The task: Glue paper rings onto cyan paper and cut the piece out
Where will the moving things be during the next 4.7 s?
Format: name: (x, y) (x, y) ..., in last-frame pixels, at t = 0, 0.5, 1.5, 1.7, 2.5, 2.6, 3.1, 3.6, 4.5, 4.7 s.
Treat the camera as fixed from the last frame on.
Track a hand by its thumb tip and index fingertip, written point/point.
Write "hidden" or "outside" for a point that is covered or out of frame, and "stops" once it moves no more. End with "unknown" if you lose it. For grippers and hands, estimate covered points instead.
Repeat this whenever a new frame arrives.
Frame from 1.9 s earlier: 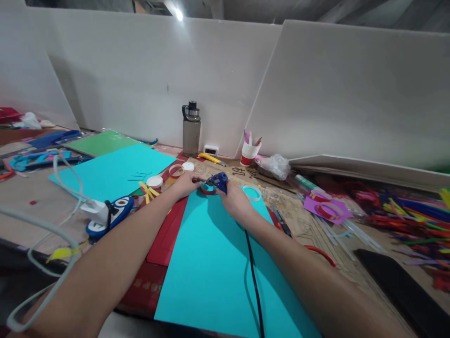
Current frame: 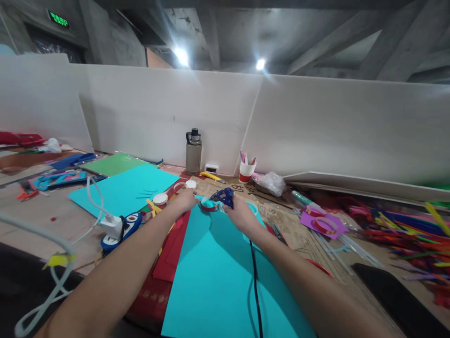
blue hot glue gun: (225, 196) (223, 196) (224, 200) (224, 199) (232, 188) (232, 183) (231, 173) (225, 184) (220, 195) (218, 193)
cyan paper sheet: (221, 267) (222, 266) (221, 268) (221, 265) (218, 253) (217, 251) (217, 249) (213, 255) (210, 261) (209, 260)
red paper ring: (208, 205) (208, 205) (208, 205) (208, 205) (209, 191) (208, 189) (205, 193) (207, 200) stops
left hand: (198, 201)/(197, 198) (196, 202)/(198, 201) (195, 195)/(193, 199) (198, 194)/(194, 198) (199, 186)/(199, 187) (197, 185)/(198, 186) (195, 187)/(196, 185) (200, 190)/(198, 187) (199, 198)/(197, 201) (199, 198)/(196, 201)
right hand: (224, 205)/(225, 201) (223, 204)/(224, 202) (222, 206)/(223, 203) (222, 207)/(223, 202) (229, 198)/(230, 192) (229, 194)/(230, 189) (228, 186)/(231, 189) (226, 196)/(225, 193) (218, 202)/(218, 202) (217, 201)/(218, 202)

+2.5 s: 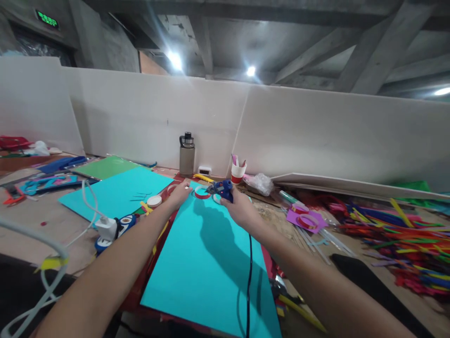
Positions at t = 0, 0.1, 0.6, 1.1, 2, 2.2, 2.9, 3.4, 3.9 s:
blue hot glue gun: (224, 189) (223, 185) (222, 175) (217, 185) (212, 196) stops
cyan paper sheet: (211, 252) (209, 250) (210, 248) (206, 254) (203, 259) stops
red paper ring: (202, 192) (201, 191) (198, 195) (200, 202) stops
left hand: (192, 188)/(193, 189) (191, 187)/(192, 188) (188, 189)/(190, 187) (194, 192)/(192, 189) (193, 199)/(191, 203) stops
right hand: (221, 198)/(222, 193) (220, 195)/(222, 190) (219, 187)/(223, 190) (218, 196)/(217, 194) (211, 203)/(211, 203) (210, 202)/(211, 203) (208, 203)/(210, 205) (208, 201)/(210, 202) (208, 204)/(209, 206)

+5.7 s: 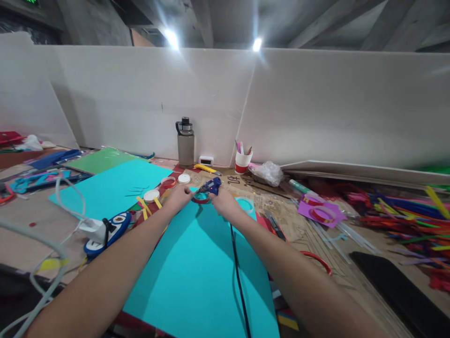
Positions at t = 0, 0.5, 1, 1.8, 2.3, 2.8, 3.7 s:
left hand: (194, 193)/(190, 198) (193, 193)/(190, 198) (193, 193)/(191, 198) (193, 193)/(191, 198) (200, 193)/(196, 186) (207, 201)/(202, 182) (209, 201)/(204, 183)

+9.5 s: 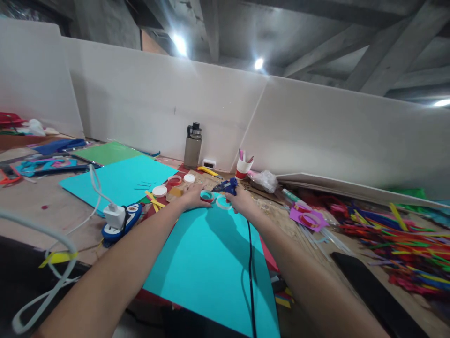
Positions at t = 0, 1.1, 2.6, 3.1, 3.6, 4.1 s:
blue hot glue gun: (229, 187) (234, 193) (245, 187) (249, 188) stops
right hand: (226, 194)/(227, 195) (230, 198)/(231, 199) (238, 194)/(241, 193) (242, 193)/(246, 193) (249, 191)/(248, 194) (245, 192)/(245, 196)

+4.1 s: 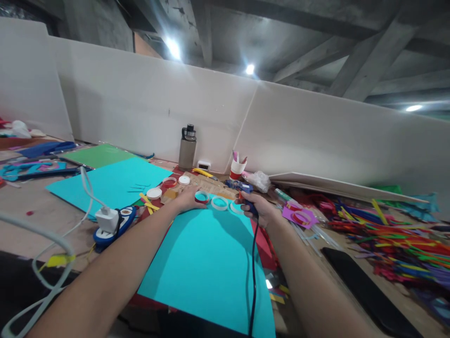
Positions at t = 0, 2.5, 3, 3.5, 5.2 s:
blue hot glue gun: (244, 189) hidden (283, 205) (280, 210) (283, 216)

